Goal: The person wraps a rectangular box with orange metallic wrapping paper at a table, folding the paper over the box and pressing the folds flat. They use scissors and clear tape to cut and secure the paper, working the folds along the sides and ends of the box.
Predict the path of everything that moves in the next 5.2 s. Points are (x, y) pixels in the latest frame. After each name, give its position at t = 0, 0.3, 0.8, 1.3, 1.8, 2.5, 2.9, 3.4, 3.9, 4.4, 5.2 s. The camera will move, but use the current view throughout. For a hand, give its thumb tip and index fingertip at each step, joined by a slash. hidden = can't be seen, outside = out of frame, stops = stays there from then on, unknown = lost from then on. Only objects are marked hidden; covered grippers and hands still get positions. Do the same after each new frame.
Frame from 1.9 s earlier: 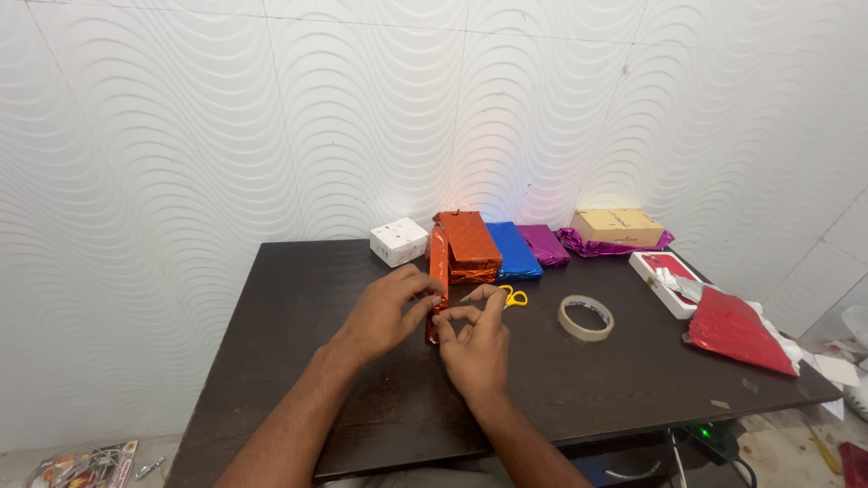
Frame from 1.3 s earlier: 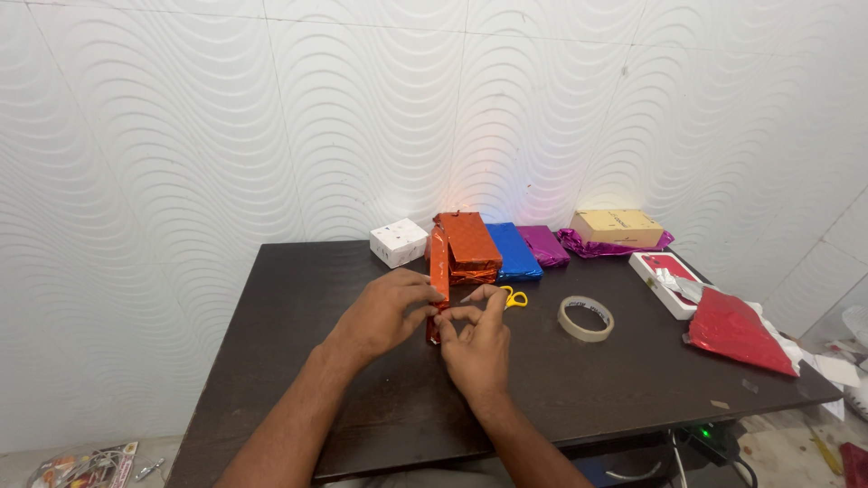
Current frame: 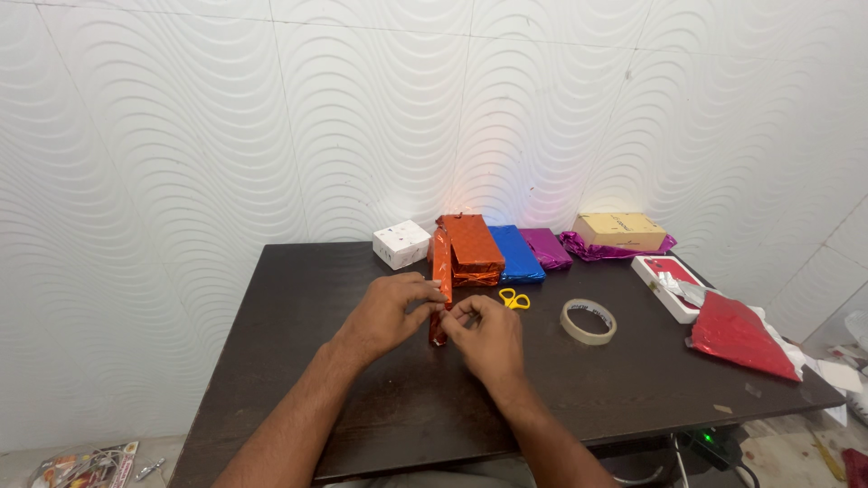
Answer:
slim box wrapped in orange foil: (441, 286) (440, 287) (440, 287) (440, 285) (440, 286) (438, 293) (436, 298) (437, 278) (438, 283) (448, 313) (436, 300)
left hand: (438, 309)/(442, 295) (436, 307)/(443, 296) (439, 318)/(442, 299) (438, 313)/(441, 296) (438, 314)/(437, 292) (418, 280)/(427, 277) (391, 284)/(369, 273) (427, 283)/(404, 246) (441, 311)/(411, 279) (439, 302)/(425, 295) (428, 310)/(437, 285)
right hand: (445, 316)/(455, 318) (447, 315)/(456, 315) (451, 313)/(470, 305) (463, 300)/(491, 291) (457, 307)/(486, 301) (460, 297)/(459, 285) (463, 304)/(465, 283) (478, 294)/(471, 270) (460, 296)/(464, 281) (471, 297)/(460, 303) (466, 299)/(453, 301)

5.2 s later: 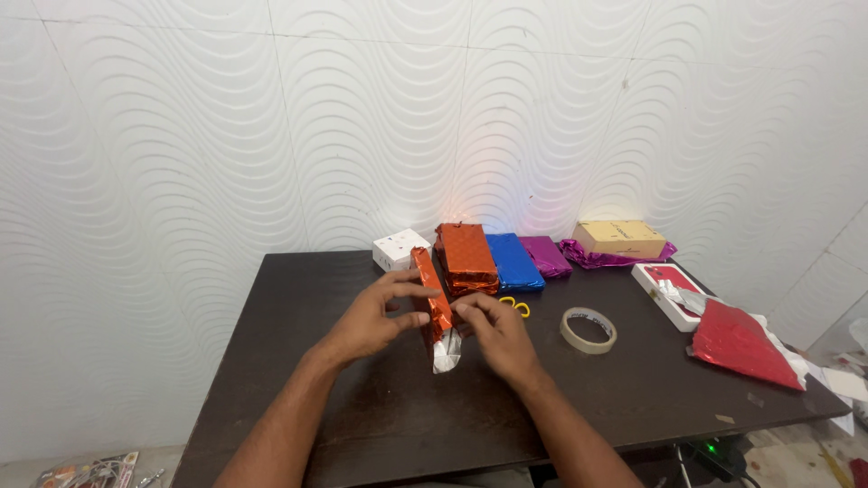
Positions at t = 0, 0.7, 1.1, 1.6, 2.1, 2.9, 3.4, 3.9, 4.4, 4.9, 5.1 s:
right hand: (464, 307)/(452, 309) (467, 312)/(451, 304) (449, 333)/(457, 305) (458, 334)/(464, 303) (448, 327)/(452, 314) (445, 332)/(451, 327) (441, 337)/(445, 330) (470, 323)/(467, 309) (447, 323)/(456, 314) (454, 325)/(464, 317) (454, 327)/(464, 318)

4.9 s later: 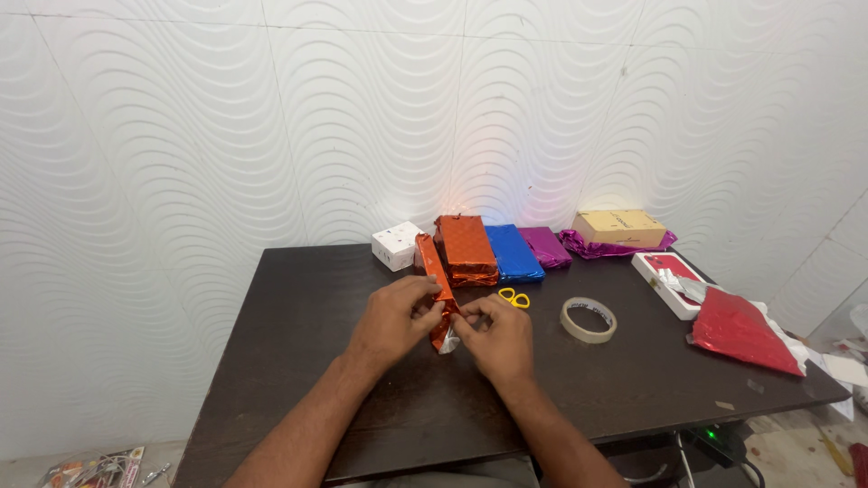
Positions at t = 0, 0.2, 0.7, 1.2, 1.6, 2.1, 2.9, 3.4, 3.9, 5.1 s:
yellow-handled scissors: (514, 300) (514, 300) (507, 307) (492, 315) (496, 334) (588, 382) (583, 330) (599, 310) (548, 297) (551, 275)
left hand: (441, 305)/(438, 287) (442, 308)/(436, 286) (440, 314)/(437, 287) (420, 296)/(418, 273) (404, 286)/(401, 270) (516, 325)/(525, 312) (539, 317)/(533, 314) (515, 307)/(509, 308) (512, 306)/(508, 307) (491, 280)/(486, 283)
right hand: (454, 318)/(464, 310) (454, 320)/(464, 311) (507, 298)/(524, 298) (503, 296)/(517, 296) (508, 346)/(514, 336) (601, 396)/(610, 387) (594, 340)/(601, 325) (609, 319)/(600, 308) (566, 311)/(557, 275) (566, 274)/(568, 264)

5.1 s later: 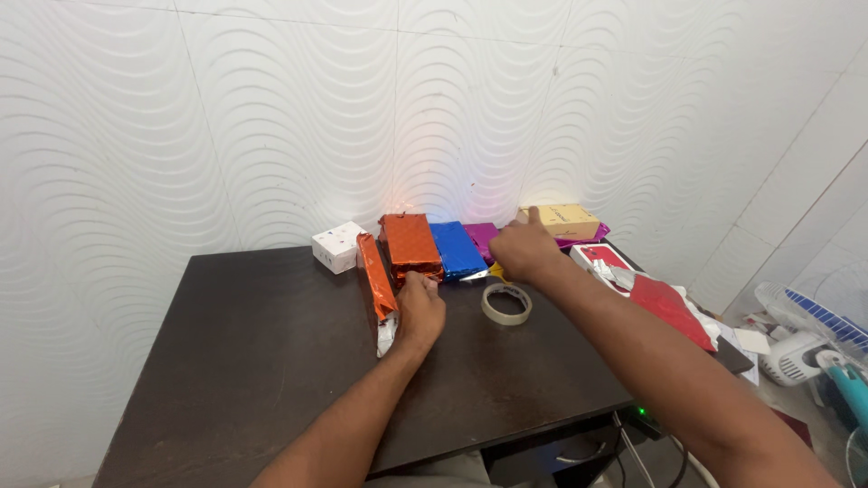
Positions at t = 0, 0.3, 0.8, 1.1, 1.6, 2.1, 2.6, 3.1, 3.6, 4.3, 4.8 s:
yellow-handled scissors: (490, 272) (483, 276) (456, 268) (446, 272) stops
left hand: (434, 280)/(429, 283) (496, 326)/(497, 318) (510, 347)/(510, 341) (509, 347)/(508, 343) (508, 346)/(508, 341) (484, 313)/(483, 311) (378, 294)/(374, 286) (376, 290)/(371, 287) (372, 314)/(377, 286) (377, 312)/(375, 291) (379, 311)/(375, 297)
right hand: (506, 270)/(508, 261) (503, 284)/(502, 271) (469, 249)/(472, 251) (460, 256)/(457, 251) (468, 258)/(469, 258) (474, 219)/(470, 207) (389, 315)/(392, 279) (393, 313)/(392, 297) (417, 314)/(426, 269) (410, 296)/(420, 271) (398, 303)/(418, 272)

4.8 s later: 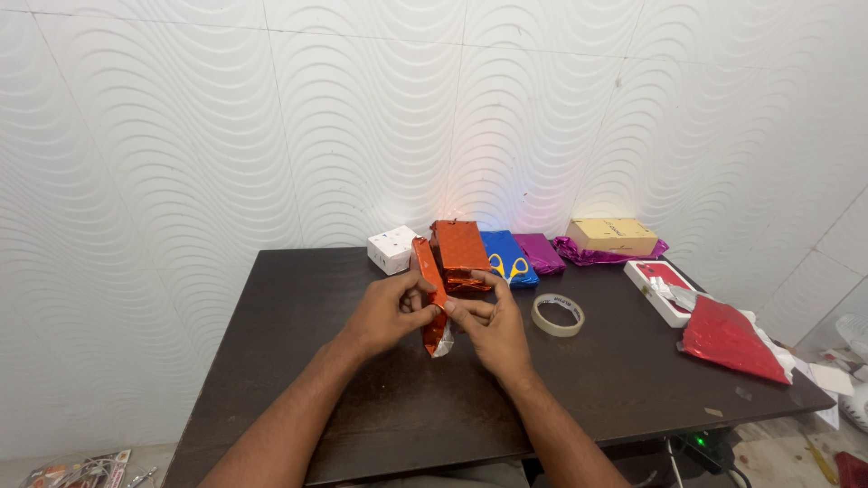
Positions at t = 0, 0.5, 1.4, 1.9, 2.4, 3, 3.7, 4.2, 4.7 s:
left hand: (433, 311)/(429, 298) (430, 309)/(433, 290) (436, 311)/(434, 290) (435, 302)/(445, 271) (432, 287)/(433, 271) (427, 287)/(427, 265) (416, 277)/(419, 267) stops
right hand: (451, 305)/(472, 276) (449, 309)/(473, 275) (437, 325)/(471, 274) (452, 306)/(478, 260) (439, 280)/(481, 223) (433, 277)/(468, 230) (433, 281)/(465, 223) (425, 279)/(450, 223) (427, 284)/(446, 233)

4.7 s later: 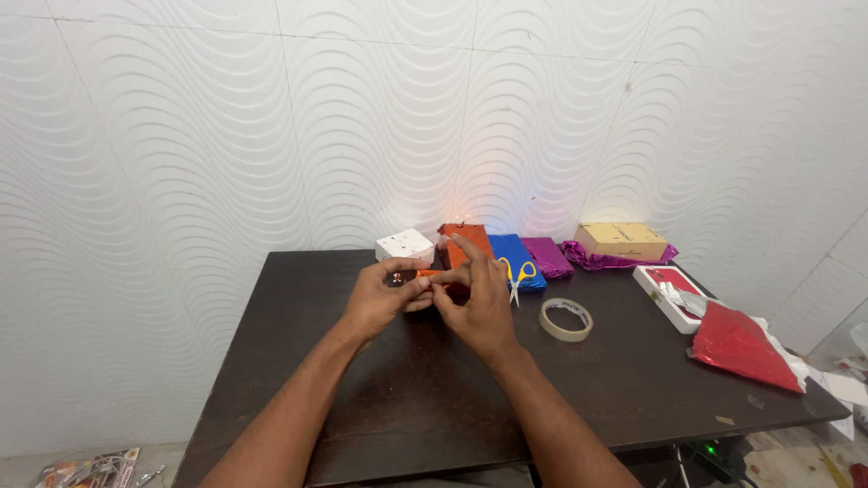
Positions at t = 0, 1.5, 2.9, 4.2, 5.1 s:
slim box wrapped in orange foil: (433, 282) (443, 289) (440, 288) (432, 300) (421, 292)
left hand: (424, 280)/(427, 266) (427, 284)/(430, 277) (424, 276)/(422, 275) (425, 316)/(417, 322) (412, 311)/(425, 282)
right hand: (435, 287)/(454, 237) (440, 290)/(437, 299) (428, 302)/(476, 296) (488, 317)/(473, 311) (444, 313)/(439, 283)

